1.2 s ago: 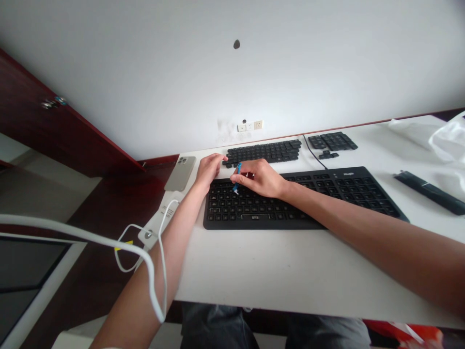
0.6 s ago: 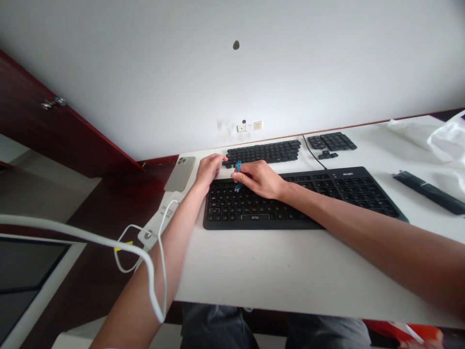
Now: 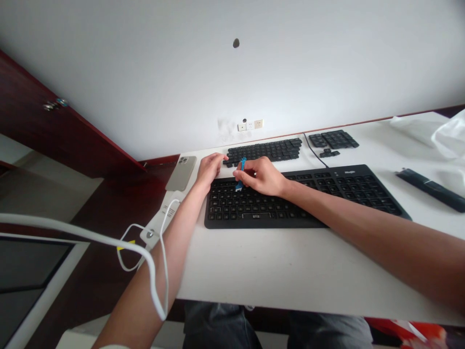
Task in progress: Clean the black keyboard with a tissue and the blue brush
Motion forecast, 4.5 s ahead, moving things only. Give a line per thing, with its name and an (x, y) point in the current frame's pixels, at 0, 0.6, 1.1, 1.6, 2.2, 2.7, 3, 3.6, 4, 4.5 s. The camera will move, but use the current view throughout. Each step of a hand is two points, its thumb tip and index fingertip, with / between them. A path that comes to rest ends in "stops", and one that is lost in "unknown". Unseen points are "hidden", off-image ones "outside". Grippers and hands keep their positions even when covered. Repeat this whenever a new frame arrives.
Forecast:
right hand: (234, 173)/(239, 181) (231, 172)/(238, 183) (232, 175)/(237, 184) (230, 174)/(236, 183) (229, 175)/(236, 182) (229, 179)/(233, 184) stops

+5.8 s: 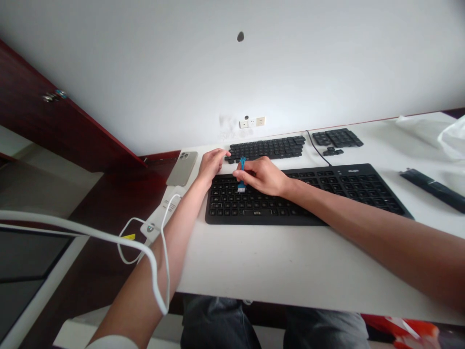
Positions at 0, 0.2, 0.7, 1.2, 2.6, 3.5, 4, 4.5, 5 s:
small blue brush with white bristles: (242, 174) (241, 180) (239, 187) (245, 186) (262, 185) (253, 166) (253, 165) (252, 164) (254, 161)
right hand: (234, 173)/(242, 181) (232, 180)/(242, 188) (226, 190)/(240, 195) (238, 195)/(246, 201) (257, 186)/(254, 194) (252, 166)/(253, 172) (252, 168)/(251, 174) (250, 164)/(258, 176) (254, 163)/(260, 173)

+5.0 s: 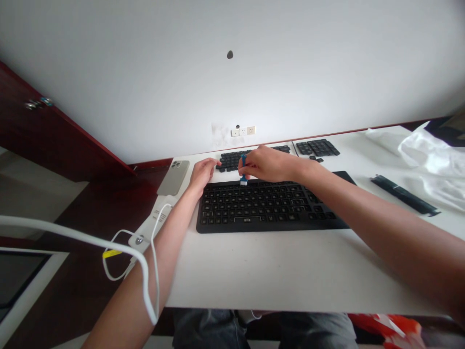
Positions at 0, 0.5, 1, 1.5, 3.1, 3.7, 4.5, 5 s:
small blue brush with white bristles: (243, 170) (250, 169) (253, 172) (252, 169) (250, 169) (248, 171) stops
right hand: (243, 172)/(249, 181) (248, 173)/(252, 182) (251, 173)/(258, 182) (249, 172)/(255, 181) (253, 176)/(254, 179) unknown

